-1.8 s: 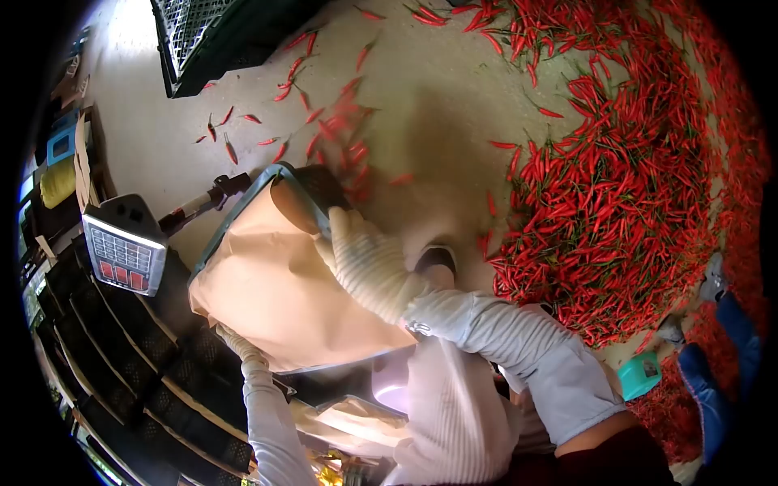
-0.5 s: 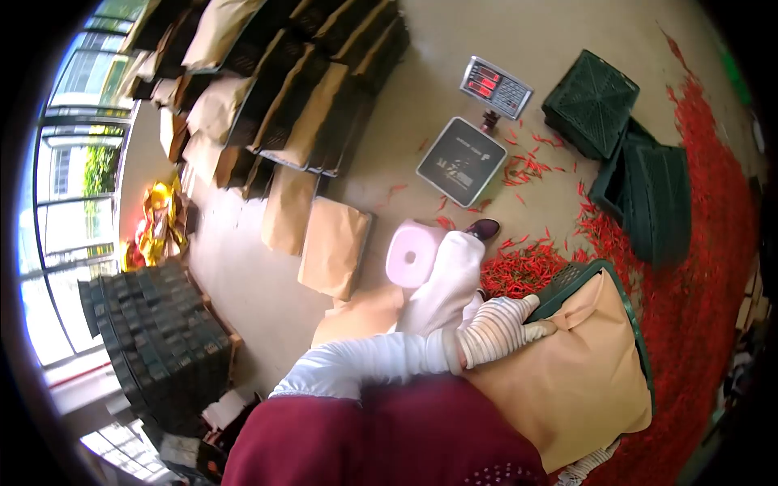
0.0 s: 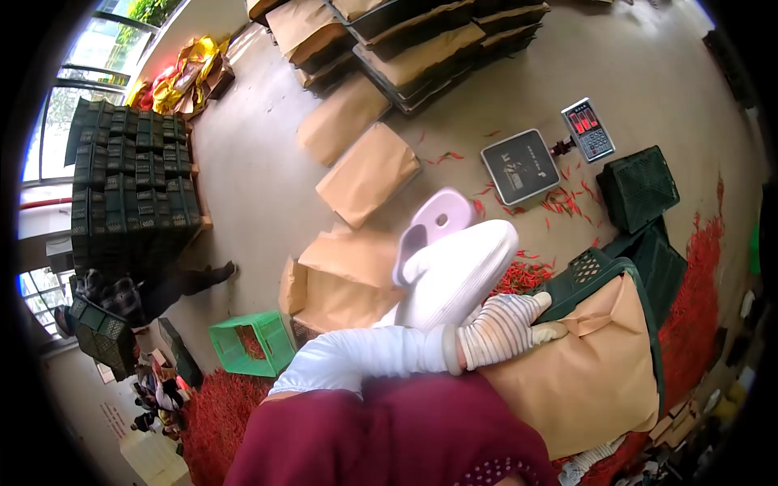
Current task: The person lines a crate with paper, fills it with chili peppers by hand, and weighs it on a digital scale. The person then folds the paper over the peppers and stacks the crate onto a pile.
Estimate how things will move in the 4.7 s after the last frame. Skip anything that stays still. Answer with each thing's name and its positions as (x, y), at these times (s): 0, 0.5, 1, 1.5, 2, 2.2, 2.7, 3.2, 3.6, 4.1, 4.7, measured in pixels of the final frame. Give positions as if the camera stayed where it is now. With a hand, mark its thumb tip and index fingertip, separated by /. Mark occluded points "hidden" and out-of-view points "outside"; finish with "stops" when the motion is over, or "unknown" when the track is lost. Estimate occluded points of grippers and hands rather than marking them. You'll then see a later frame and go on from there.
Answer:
green crate covered with brown paper: (581, 362) (544, 294) (395, 130) (212, 122) (179, 150) (169, 153) (173, 129) (211, 96) (249, 76) (297, 20) (309, 25)
left hand: (562, 334)/(536, 316) (465, 220)/(449, 215) (238, 131)/(244, 128) (156, 195)/(161, 197) (144, 200)/(152, 205) (140, 203)/(147, 208) (134, 161)/(140, 160) (175, 81)/(178, 83) (225, 41)/(229, 44) outside outside
right hand: (611, 426)/(615, 423) (612, 372)/(619, 367) (563, 116)/(578, 106) (232, 17)/(242, 16) (178, 82)/(182, 81) (165, 88)/(169, 86) (179, 75)/(185, 74) (231, 70)/(240, 75) (268, 66)/(274, 75) (310, 15)/(315, 24) (329, 24)/(334, 33)

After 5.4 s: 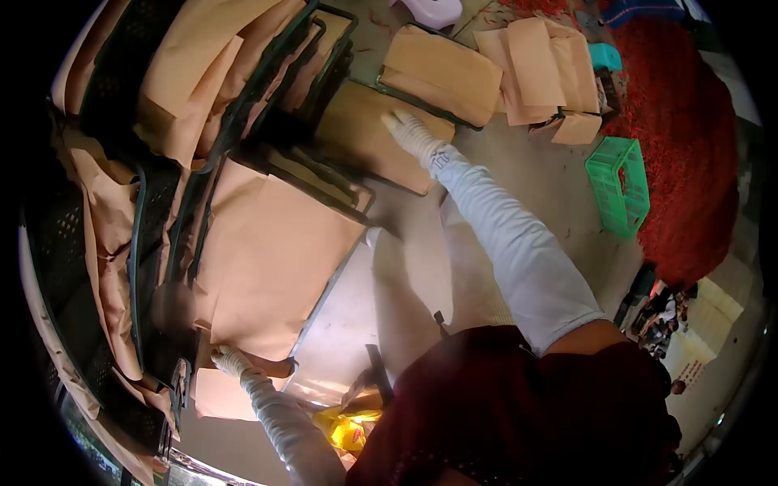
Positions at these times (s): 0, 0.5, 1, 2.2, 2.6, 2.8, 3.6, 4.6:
green crate covered with brown paper: (441, 75) (441, 75) (441, 75) (457, 66) (513, 88) (537, 111) (467, 295) (266, 378)
left hand: (216, 347)/(215, 351) (318, 266)/(296, 261) (433, 154)/(428, 148) (416, 39)/(403, 46) (454, 93)/(450, 106) (464, 148)/(458, 163) (394, 400)/(392, 390) (261, 429)/(270, 420)
right hand: (397, 119)/(400, 122) (512, 185)/(511, 186) (552, 153)/(547, 158) (514, 87)/(510, 96) (586, 95)/(584, 95) (604, 101)/(599, 99) (574, 168)/(569, 161) (281, 287)/(289, 267)

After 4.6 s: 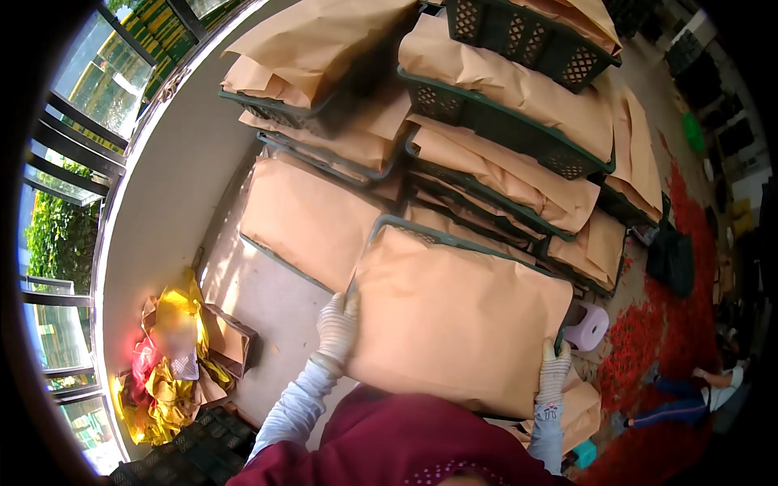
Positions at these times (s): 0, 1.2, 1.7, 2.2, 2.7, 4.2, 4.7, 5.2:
green crate covered with brown paper: (456, 318) (328, 259) (278, 217) (297, 214) (336, 205) (275, 228) (283, 218) (305, 215)
left hand: (354, 293)/(350, 298) (235, 247)/(239, 256) (241, 181)/(242, 186) (238, 183)/(243, 182) (277, 286)/(282, 282) (211, 239)/(227, 232) (218, 218)/(233, 216) (231, 268)/(248, 267)
right hand: (547, 338)/(547, 338) (430, 280)/(437, 280) (367, 243)/(381, 246) (378, 233)/(394, 237) (379, 225)/(391, 237) (370, 238)/(374, 243) (393, 220)/(394, 226) (405, 221)/(408, 228)

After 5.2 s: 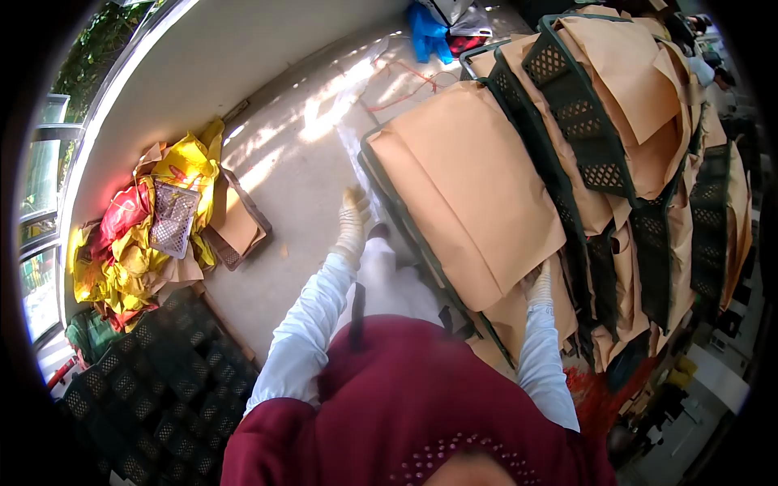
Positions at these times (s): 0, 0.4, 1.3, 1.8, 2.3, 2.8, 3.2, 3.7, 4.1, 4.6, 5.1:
left hand: (349, 196)/(360, 196) (420, 289)/(422, 286) (458, 351)/(457, 346) (478, 377)/(475, 374) (503, 385)/(501, 379) (510, 370)/(507, 364) (532, 330)/(540, 319) (523, 326)/(529, 318) (529, 314)/(523, 305) (525, 316)/(518, 303) (528, 335)/(527, 322)
right hand: (548, 261)/(536, 258) (546, 324)/(538, 321) (383, 423)/(377, 418) (423, 421)/(418, 415) (406, 429)/(401, 424) (454, 398)/(448, 395) (464, 365)/(454, 370) (473, 366)/(466, 366) (478, 373)/(471, 368) (480, 371)/(474, 368) (491, 379)/(482, 382)

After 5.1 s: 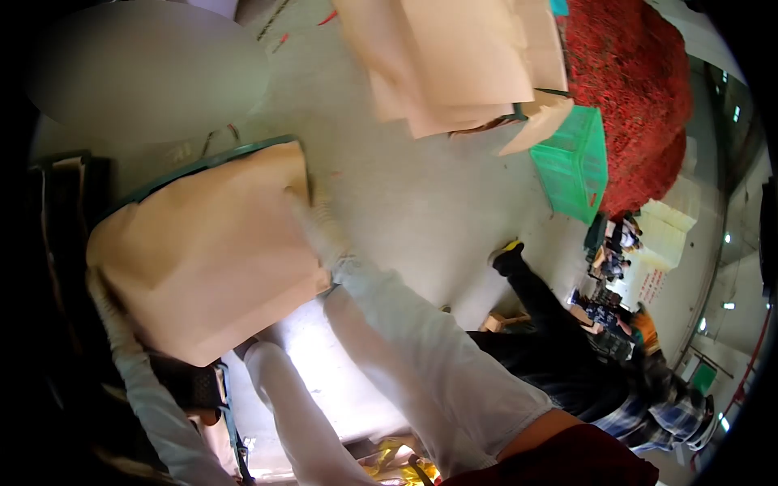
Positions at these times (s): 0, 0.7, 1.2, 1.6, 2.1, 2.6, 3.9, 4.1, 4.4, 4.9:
green crate covered with brown paper: (207, 252) (253, 301) hidden hidden hidden hidden hidden hidden hidden hidden
left hand: (108, 259)/(106, 254) (173, 352)/(155, 353) unknown
right hand: (298, 190)/(331, 168) (439, 250)/(439, 219) unknown

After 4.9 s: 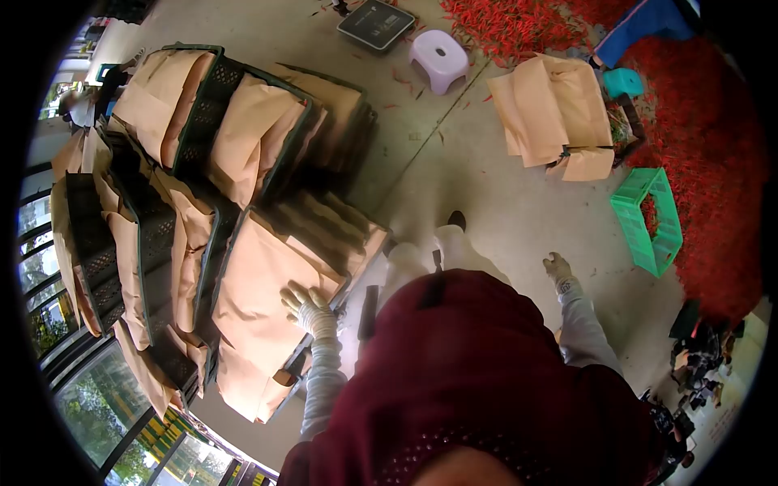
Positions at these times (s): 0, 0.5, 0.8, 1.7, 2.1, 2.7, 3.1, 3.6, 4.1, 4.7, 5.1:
left hand: (315, 290)/(292, 283) (375, 260)/(368, 252) (373, 214)/(371, 216) (401, 86)/(403, 91) (405, 41)/(406, 48) outside outside outside (389, 80)/(388, 86) (409, 87)/(404, 88) (392, 87)/(389, 89)
right hand: (543, 259)/(550, 252) (550, 190)/(553, 184) (561, 156)/(562, 155) (578, 32)/(575, 34) (591, 68)/(589, 74) (573, 55)/(569, 62) (543, 24)/(540, 30) (554, 37)/(553, 43) (497, 69)/(495, 74) (497, 44)/(495, 47) (499, 49)/(499, 50)

